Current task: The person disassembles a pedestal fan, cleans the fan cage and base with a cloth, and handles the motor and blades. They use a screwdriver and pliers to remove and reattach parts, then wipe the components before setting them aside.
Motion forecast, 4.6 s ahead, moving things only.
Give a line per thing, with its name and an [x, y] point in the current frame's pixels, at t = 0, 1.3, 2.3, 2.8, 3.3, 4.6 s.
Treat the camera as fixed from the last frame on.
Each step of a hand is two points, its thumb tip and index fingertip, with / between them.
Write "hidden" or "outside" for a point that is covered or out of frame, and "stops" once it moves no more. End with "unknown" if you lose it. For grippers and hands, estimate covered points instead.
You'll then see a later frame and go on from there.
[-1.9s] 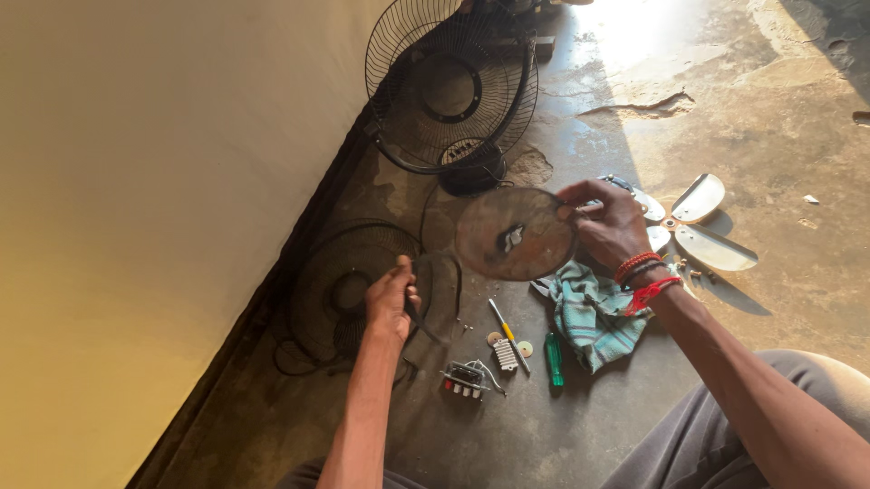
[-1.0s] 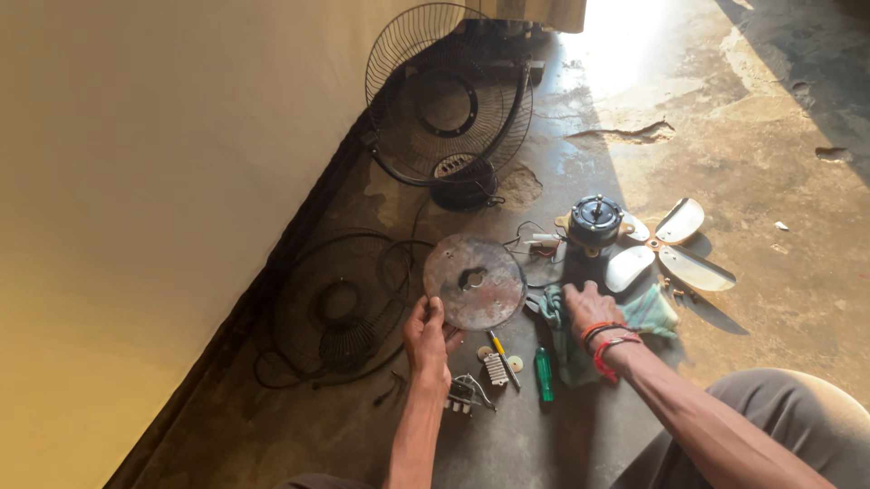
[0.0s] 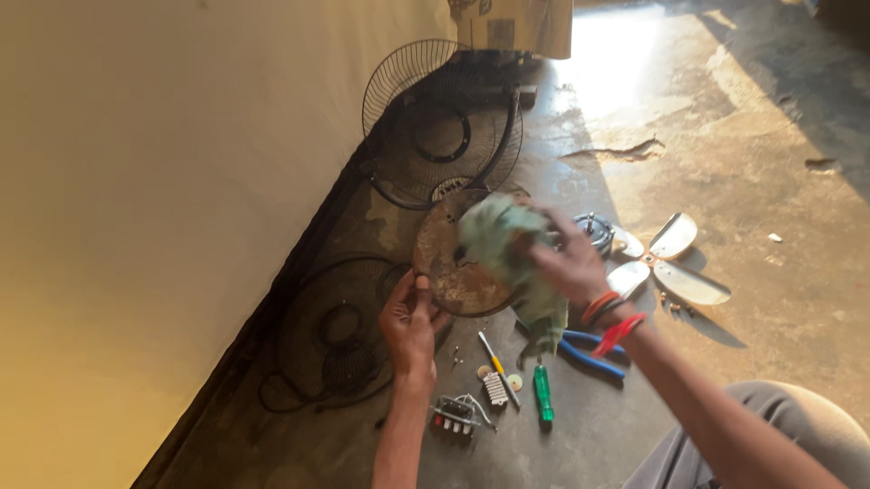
round rusty metal plate: [462, 255] [392, 285] [434, 304] [443, 293] [437, 293] [448, 315]
green checked cloth: [514, 258] [503, 390] [475, 280] [440, 265] [502, 318] [467, 314]
left hand: [424, 281]/[423, 270] [319, 318]/[374, 282] [384, 297]/[423, 267] [381, 289]/[432, 270] [382, 299]/[437, 278] [388, 292]/[439, 280]
right hand: [539, 244]/[529, 220] [497, 315]/[468, 278] [418, 281]/[392, 247] [473, 275]/[438, 241] [479, 326]/[422, 305] [483, 339]/[459, 287]

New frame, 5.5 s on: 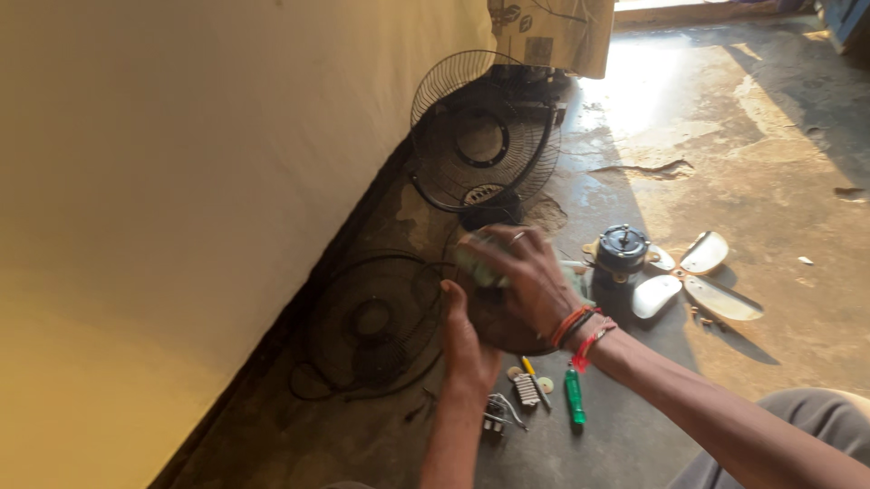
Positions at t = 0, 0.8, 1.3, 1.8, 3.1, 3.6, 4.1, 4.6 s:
round rusty metal plate: [500, 310] [464, 280] [498, 289] [481, 298] [460, 282] [448, 292] [567, 262] [641, 171]
black plastic ring: hidden hidden hidden hidden hidden hidden [450, 291] [473, 225]
green checked cloth: [489, 261] [487, 324] [488, 251] [495, 278] [521, 300] [733, 344] stops
left hand: [443, 278]/[475, 253] [400, 281]/[412, 262] [436, 281]/[451, 256] [420, 274]/[431, 247] [389, 286]/[398, 262] [380, 288]/[391, 269] [460, 325]/[457, 305] [425, 227]/[424, 224]
right hand: [516, 287]/[474, 234] [511, 344]/[462, 310] [515, 267]/[473, 228] [497, 292]/[467, 248] [519, 315]/[467, 317] [562, 300]/[570, 289] [600, 271]/[603, 270] [590, 225]/[588, 225]

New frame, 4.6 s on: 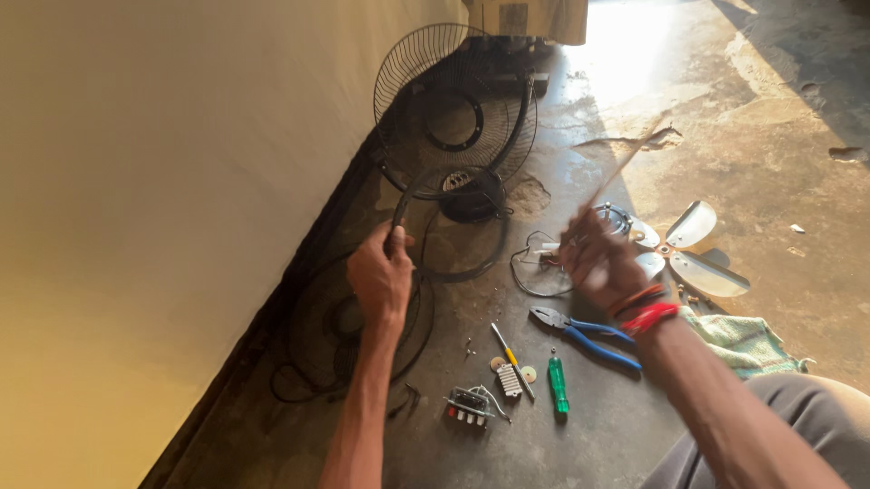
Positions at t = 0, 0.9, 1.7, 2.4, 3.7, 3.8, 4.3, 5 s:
round rusty metal plate: [623, 166] [386, 298] stops
black plastic ring: [451, 224] [476, 285] [507, 269] [526, 298] [497, 304] [497, 304] [499, 317] [491, 304]
green checked cloth: [737, 345] [737, 345] [676, 351] [538, 246] [569, 271] [567, 265] [537, 255] [542, 256]
left hand: [399, 229]/[400, 226] [442, 306]/[456, 283] [497, 290]/[500, 288] [523, 260]/[530, 259] [463, 270]/[461, 272] [474, 279]/[470, 278] [488, 259]/[489, 266] [449, 270]/[453, 259]
right hand: [577, 218]/[575, 217] [521, 240]/[501, 254] [647, 328]/[642, 295] [526, 247]/[530, 231] [535, 289]/[554, 263] [535, 285]/[554, 260] [534, 270]/[527, 227] [528, 275]/[528, 246]

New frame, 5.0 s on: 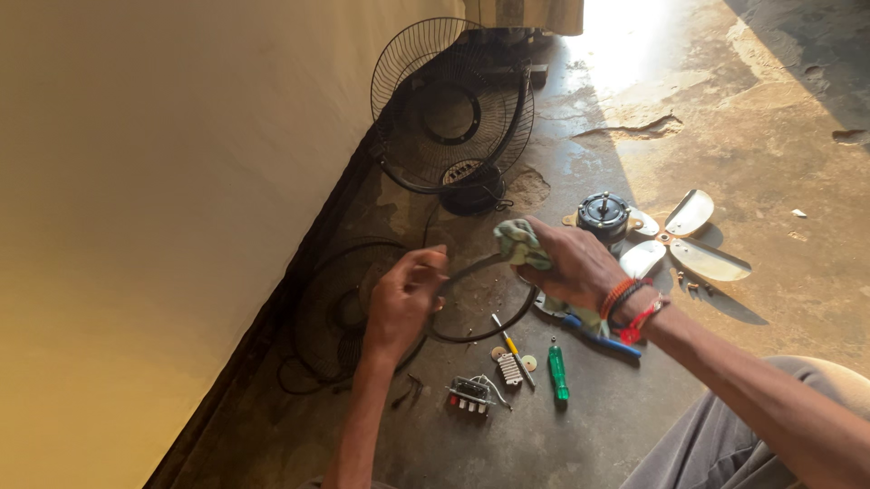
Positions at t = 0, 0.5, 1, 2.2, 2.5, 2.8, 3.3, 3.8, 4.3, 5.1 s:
black plastic ring: [481, 299] [474, 292] [475, 302] [431, 285] [428, 281] [379, 280] [377, 307] [385, 331] stops
green checked cloth: [525, 249] [532, 259] [492, 252] [496, 274] [564, 301] [603, 288] [674, 326] stops
left hand: [439, 266]/[443, 255] [432, 246]/[452, 255] [472, 263]/[475, 264] [402, 256]/[416, 262] [373, 263]/[388, 265] [351, 267]/[361, 266] [349, 275]/[345, 265] [433, 255]/[420, 225] [553, 280]/[540, 264] [566, 268]/[552, 255]
right hand: [517, 270]/[516, 241] [517, 281]/[516, 242] [474, 288]/[473, 218] [467, 275]/[466, 239] [527, 262]/[539, 243] [590, 297]/[609, 274] [574, 233]/[586, 220] [501, 278]/[496, 291] [523, 259]/[526, 244] [615, 233]/[622, 224]

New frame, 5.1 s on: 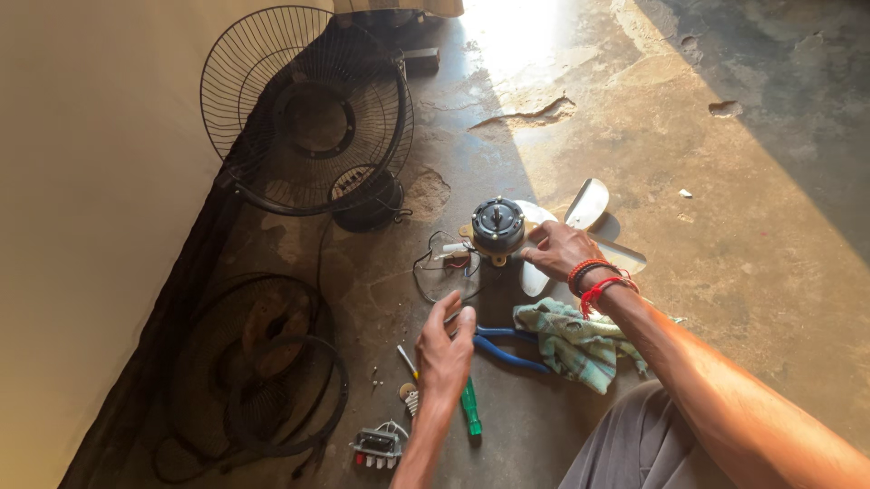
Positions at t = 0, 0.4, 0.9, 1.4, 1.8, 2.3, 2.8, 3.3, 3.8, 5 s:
green checked cloth: [578, 341] [614, 328] [675, 340] [738, 331] stops
white four-blade fan propeller: [571, 234] [571, 234] [571, 234] [571, 234] [580, 214] [590, 189] [588, 194] [593, 215] stops
left hand: [468, 310]/[455, 292] [489, 405]/[460, 365] [513, 381]/[494, 345] [552, 324]/[539, 287] [565, 261]/[559, 253] [568, 217]/[561, 217] [564, 236]/[563, 231] [537, 308]/[534, 287] [375, 402]/[368, 383] [381, 385]/[375, 378]
right hand: [524, 255]/[533, 240] [517, 354]/[504, 316] [623, 297]/[620, 281] [603, 283]/[594, 268] [611, 281]/[599, 271] [613, 264]/[607, 261] [608, 253]/[611, 240] [569, 317]/[569, 289] [490, 375]/[492, 339] [423, 390]/[423, 386]

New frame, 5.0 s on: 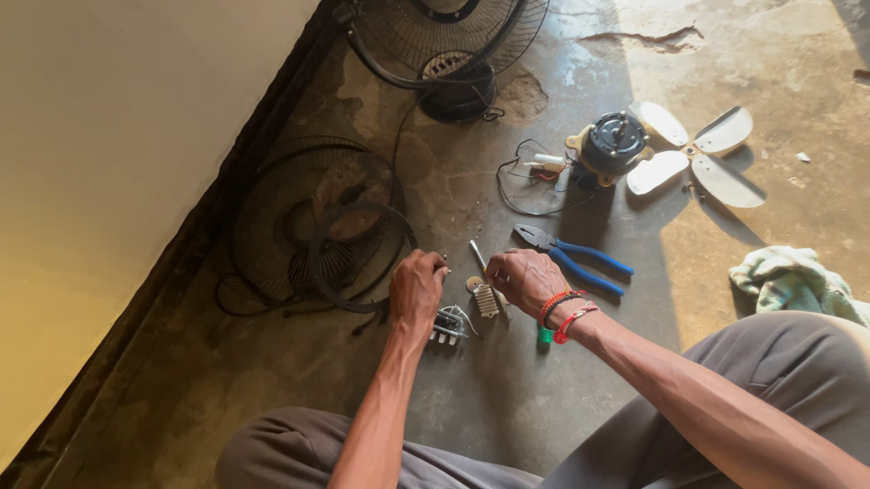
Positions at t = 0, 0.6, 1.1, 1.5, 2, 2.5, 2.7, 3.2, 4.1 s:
push-button switch assembly: [447, 325] [447, 325] [450, 303] [452, 294] [451, 291] [447, 290] [446, 289] [435, 285] [444, 282]
left hand: [447, 269]/[441, 262] [468, 294]/[448, 275] [464, 325]/[447, 289] [466, 319]/[451, 277] [465, 316]/[450, 275] [462, 313]/[445, 274] [462, 314]/[444, 274] [453, 306]/[429, 267] [459, 304]/[438, 262]
right hand: [492, 280]/[491, 277] [485, 283]/[471, 278] [482, 306]/[472, 300] [477, 303]/[478, 300] [482, 301]/[478, 298] [481, 301]/[473, 296] [476, 302]/[471, 297] [503, 264]/[495, 258] [477, 287]/[474, 287]

